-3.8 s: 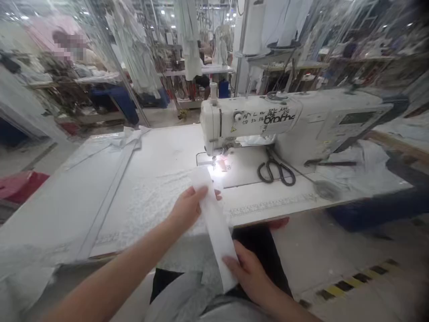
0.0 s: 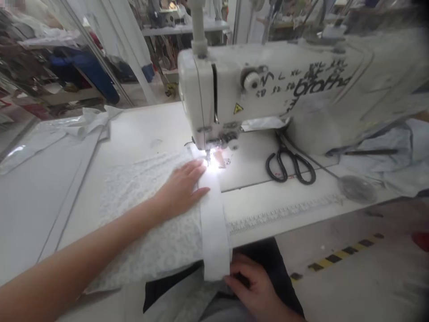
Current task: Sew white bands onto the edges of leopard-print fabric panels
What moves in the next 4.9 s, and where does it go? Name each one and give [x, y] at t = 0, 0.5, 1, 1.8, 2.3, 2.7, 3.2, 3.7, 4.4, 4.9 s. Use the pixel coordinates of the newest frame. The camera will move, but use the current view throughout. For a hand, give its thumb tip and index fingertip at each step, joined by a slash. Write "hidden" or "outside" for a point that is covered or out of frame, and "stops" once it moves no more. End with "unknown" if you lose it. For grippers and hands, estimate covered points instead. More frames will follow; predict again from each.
leopard-print fabric panel: [154, 246] [162, 251] [158, 251] [155, 265] [154, 220] [153, 215] [151, 204] [154, 215] [158, 212] [160, 214]
white fabric band: [214, 222] [217, 226] [216, 223] [209, 229] [207, 210] [207, 202] [204, 200] [213, 212] [216, 211] [216, 214]
left hand: [207, 191]/[208, 172] [175, 199]/[173, 179] [175, 198]/[175, 176] [208, 235]/[211, 209] [206, 206]/[212, 193] [200, 187]/[206, 173] [173, 185]/[171, 167] [202, 307]/[215, 277] [218, 295]/[230, 289] [231, 306]/[238, 305]
right hand: [225, 278]/[223, 285] [238, 289]/[245, 303] [241, 301]/[230, 298] [231, 285]/[220, 293] [220, 219]/[213, 228] [217, 188]/[210, 196] [232, 249]/[219, 249] [220, 287]/[217, 285] [238, 293]/[238, 309] [241, 299]/[239, 319]

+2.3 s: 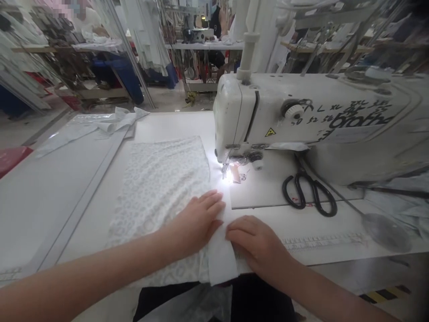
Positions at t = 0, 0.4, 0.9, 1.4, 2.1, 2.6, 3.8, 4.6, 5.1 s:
leopard-print fabric panel: [168, 224] [167, 218] [165, 206] [167, 222] [173, 220] [175, 224] [165, 202] [177, 170] [175, 153]
white fabric band: [220, 224] [220, 214] [217, 212] [226, 227] [229, 226] [230, 230] [221, 205] [218, 174] [212, 153]
left hand: [220, 218]/[226, 206] [215, 198]/[222, 184] [188, 191]/[189, 172] outside/[223, 299] [223, 321]/[238, 318] outside [218, 252]/[226, 227] [215, 216]/[225, 205] [213, 198]/[225, 188]
right hand: [234, 236]/[226, 245] [233, 202]/[225, 209] [244, 271]/[230, 268] [226, 312]/[222, 308] outside outside [245, 302]/[232, 309] [232, 209]/[226, 216] [230, 186]/[224, 191]

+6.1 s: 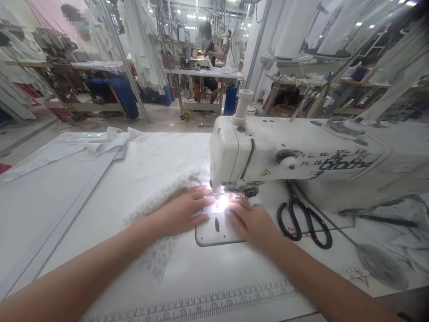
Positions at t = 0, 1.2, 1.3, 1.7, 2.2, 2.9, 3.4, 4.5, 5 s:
leopard-print fabric panel: [164, 174] [39, 252] outside [79, 213] [103, 200] [115, 196] [117, 195] [100, 197] [89, 200]
white fabric band: [207, 170] [22, 316] outside [59, 268] [78, 249] [95, 233] [102, 231] [83, 232] [66, 241]
left hand: [209, 217]/[218, 204] [151, 244]/[153, 230] unknown
right hand: [233, 212]/[227, 209] outside/[120, 266] outside/[139, 275] [217, 260]/[210, 229] [231, 239]/[223, 219] [227, 239]/[222, 213] [228, 235]/[223, 209] [232, 242]/[226, 218] [305, 230]/[311, 221]

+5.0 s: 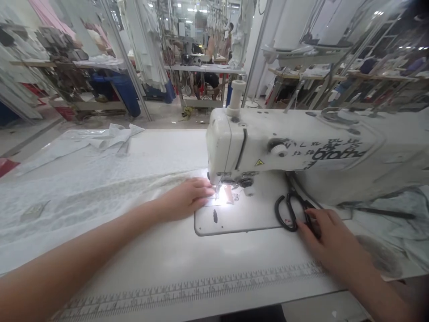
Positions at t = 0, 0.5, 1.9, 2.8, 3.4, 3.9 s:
leopard-print fabric panel: [94, 190] [91, 188] outside outside hidden outside
white fabric band: [74, 226] [61, 227] outside outside hidden hidden
black scissors: [295, 206] [301, 210] [310, 219] stops
left hand: [208, 200]/[218, 197] [213, 184]/[219, 181] outside/[181, 301] outside unknown
right hand: [301, 221]/[307, 213] [304, 222]/[311, 221] [274, 264]/[268, 247] outside unknown

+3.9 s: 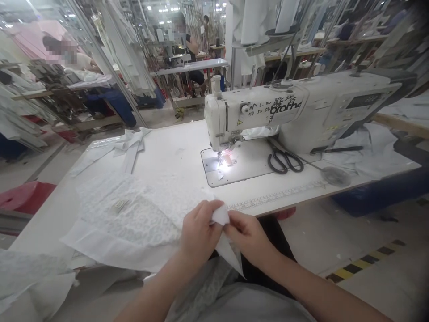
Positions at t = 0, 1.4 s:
leopard-print fabric panel: [144, 215] [161, 231]
white fabric band: [131, 255] [211, 254]
left hand: [214, 215]/[220, 205] [178, 230]/[182, 238]
right hand: [222, 227]/[227, 234] [234, 274]/[237, 274]

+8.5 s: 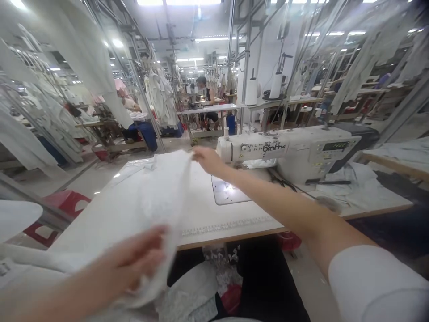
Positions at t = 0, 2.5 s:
leopard-print fabric panel: [158, 210] [204, 231]
right hand: [197, 160]/[190, 159] [266, 240]/[253, 221]

